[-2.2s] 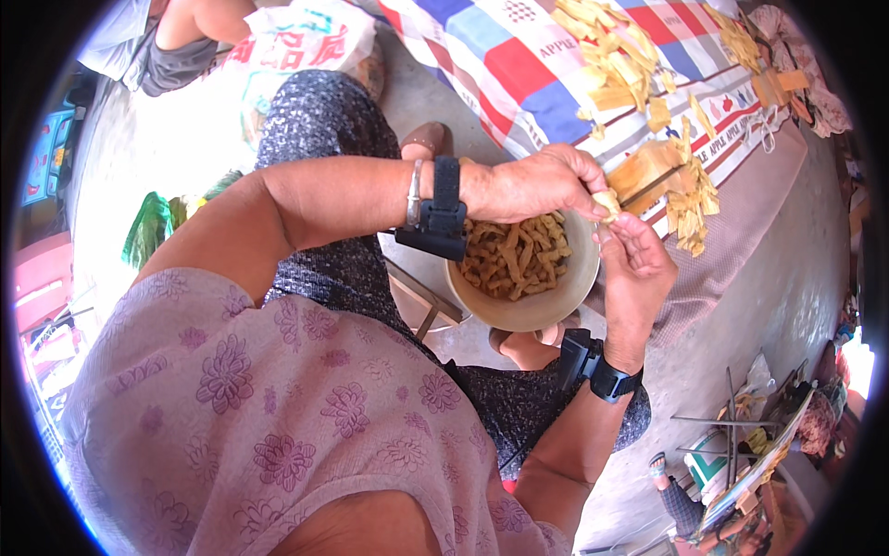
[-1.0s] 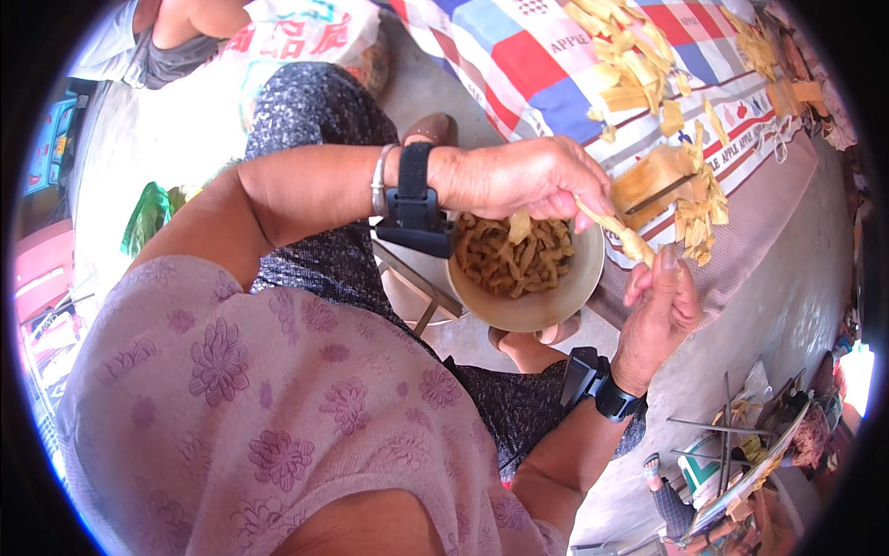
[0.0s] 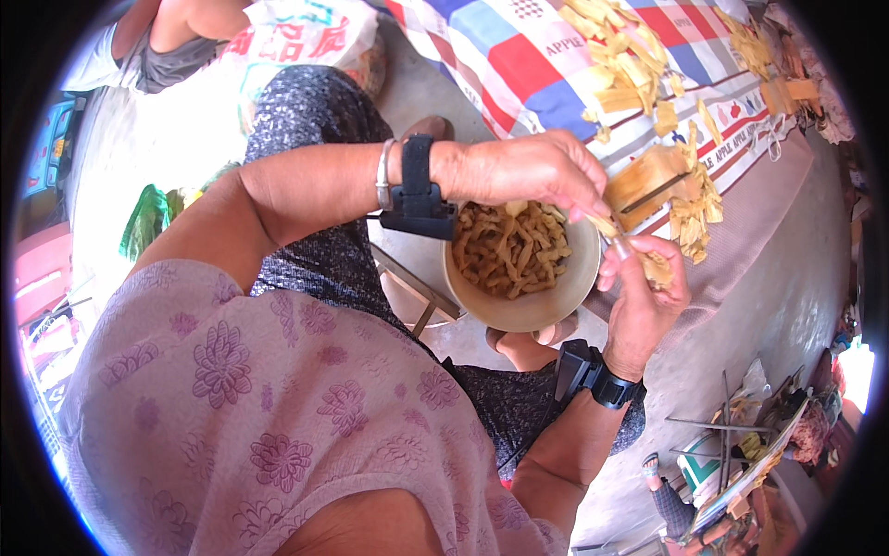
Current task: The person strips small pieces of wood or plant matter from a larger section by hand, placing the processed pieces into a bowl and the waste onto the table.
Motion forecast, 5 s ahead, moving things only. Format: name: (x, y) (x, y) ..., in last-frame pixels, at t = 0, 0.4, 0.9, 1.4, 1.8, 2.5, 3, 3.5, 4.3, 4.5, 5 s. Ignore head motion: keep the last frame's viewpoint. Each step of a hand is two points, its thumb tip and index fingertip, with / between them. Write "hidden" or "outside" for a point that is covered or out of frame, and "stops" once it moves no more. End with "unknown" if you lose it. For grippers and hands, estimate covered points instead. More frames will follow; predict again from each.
long pale yellow strip: (606, 227) (651, 178) (647, 161) (628, 193) (652, 170) (644, 178) (614, 230) (587, 243) (643, 219) (620, 206) (601, 189)
small knotted yellow piece: hidden hidden (680, 254) (665, 240) hidden hidden hidden hidden hidden hidden hidden
left hand: (603, 210)/(585, 212) (650, 157)/(629, 159) (635, 162)/(609, 171) (638, 199)/(631, 200) (653, 186)/(659, 180) (643, 183)/(641, 173) (632, 218)/(607, 211) (628, 245)/(609, 258) (631, 217)/(628, 221) (614, 211)/(609, 187) (632, 183)/(627, 190)
right hand: (629, 246)/(639, 240) (671, 216)/(677, 213) (655, 229)/(668, 227) (648, 220)/(663, 212) (658, 216)/(662, 208) (652, 215)/(655, 208) (705, 233)/(708, 224) (646, 217)/(645, 209) (644, 238)/(645, 203) (612, 226)/(624, 191) (619, 216)/(631, 200)

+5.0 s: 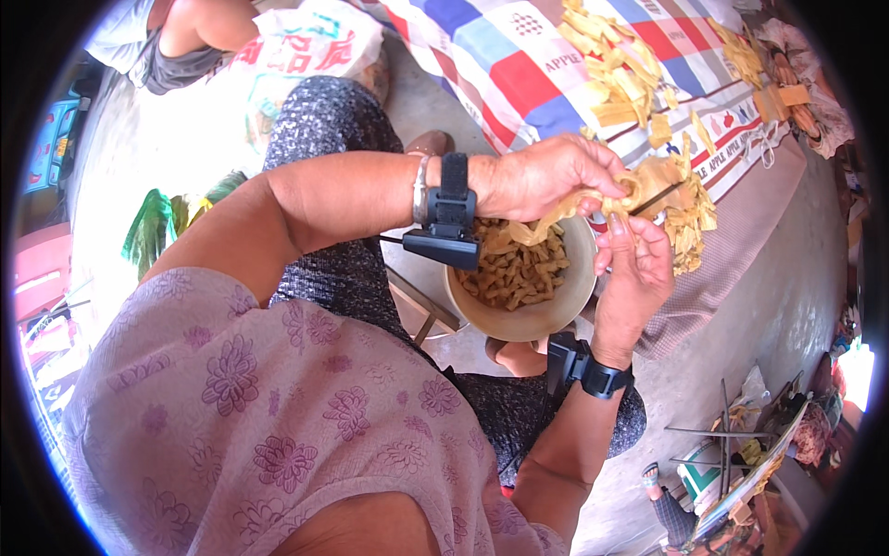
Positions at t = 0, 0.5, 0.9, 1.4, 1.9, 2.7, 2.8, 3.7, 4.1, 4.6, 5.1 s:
long pale yellow strip: (597, 199) (601, 226) (583, 230) (579, 236) (598, 232) (597, 246) (595, 243) (634, 195) (615, 221) (608, 221) (597, 195)
left hand: (627, 191)/(622, 198) (592, 233)/(595, 220) (599, 239)/(603, 231) (603, 236)/(593, 245) (593, 215)/(585, 237) (587, 232)/(572, 241) (591, 230)/(576, 241) (625, 178)/(612, 172) (609, 236)/(593, 239) (606, 210)/(591, 218) (580, 207)/(582, 190)
right hand: (615, 224)/(626, 209) (594, 238)/(616, 211) (605, 237)/(618, 225) (603, 245)/(606, 264) (623, 255)/(635, 239) (593, 253)/(609, 241) (593, 253)/(606, 243) (650, 227)/(655, 224) (625, 229)/(627, 228) (619, 242)/(599, 236) (578, 230)/(587, 195)

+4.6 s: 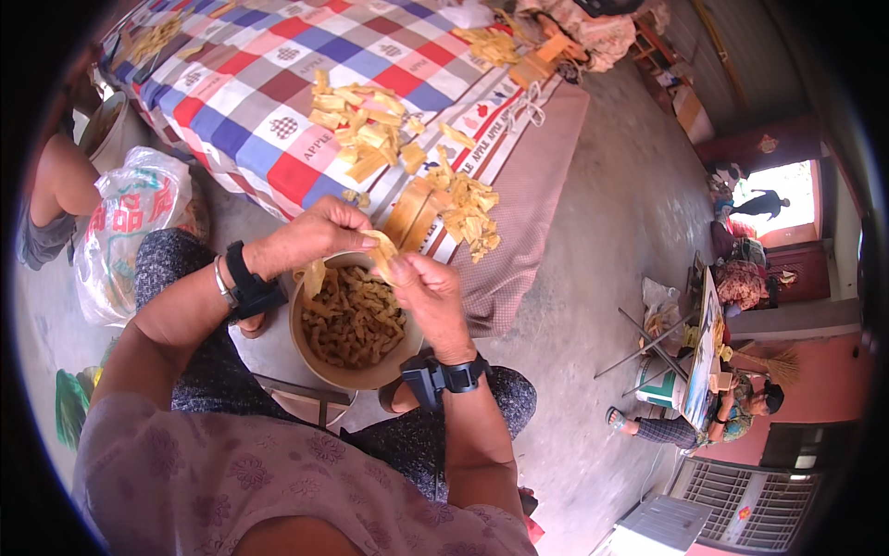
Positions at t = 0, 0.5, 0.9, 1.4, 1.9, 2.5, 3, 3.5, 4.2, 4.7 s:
long pale yellow strip: (381, 250) (377, 235) (377, 242) (371, 271) (383, 257) (372, 270) (375, 260) (381, 274) (386, 275) (380, 271)
left hand: (375, 243)/(369, 255) (368, 251)/(363, 238) (384, 223)/(388, 228) (386, 266)/(387, 268) (377, 262)/(379, 255) (381, 263)/(378, 264) (365, 251)/(358, 266) (372, 258)/(362, 277) (380, 274)/(377, 279) (373, 271)/(367, 284)
right hand: (394, 260)/(380, 265) (373, 269)/(370, 239) (399, 250)/(409, 233) (399, 267)/(395, 252) (387, 269)/(397, 240) (382, 277)/(390, 290) (412, 263)/(413, 272) (388, 279)/(396, 267) (397, 262)/(396, 281) (382, 269)/(390, 262)

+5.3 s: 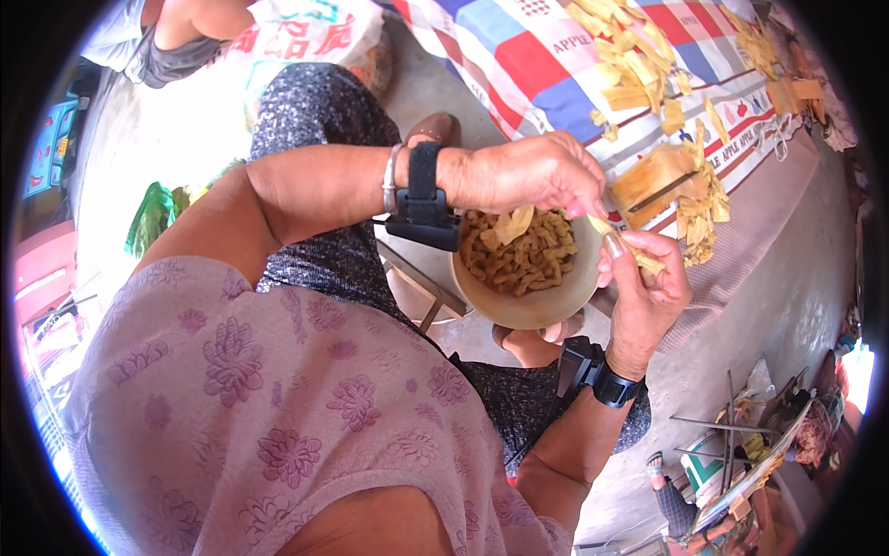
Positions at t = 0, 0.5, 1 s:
long pale yellow strip: (604, 228) (660, 180) (617, 232)
left hand: (598, 217)/(578, 220) (653, 158)/(633, 158) (623, 217)/(601, 216)
right hand: (618, 243)/(630, 235) (680, 215)/(683, 215) (645, 213)/(653, 215)

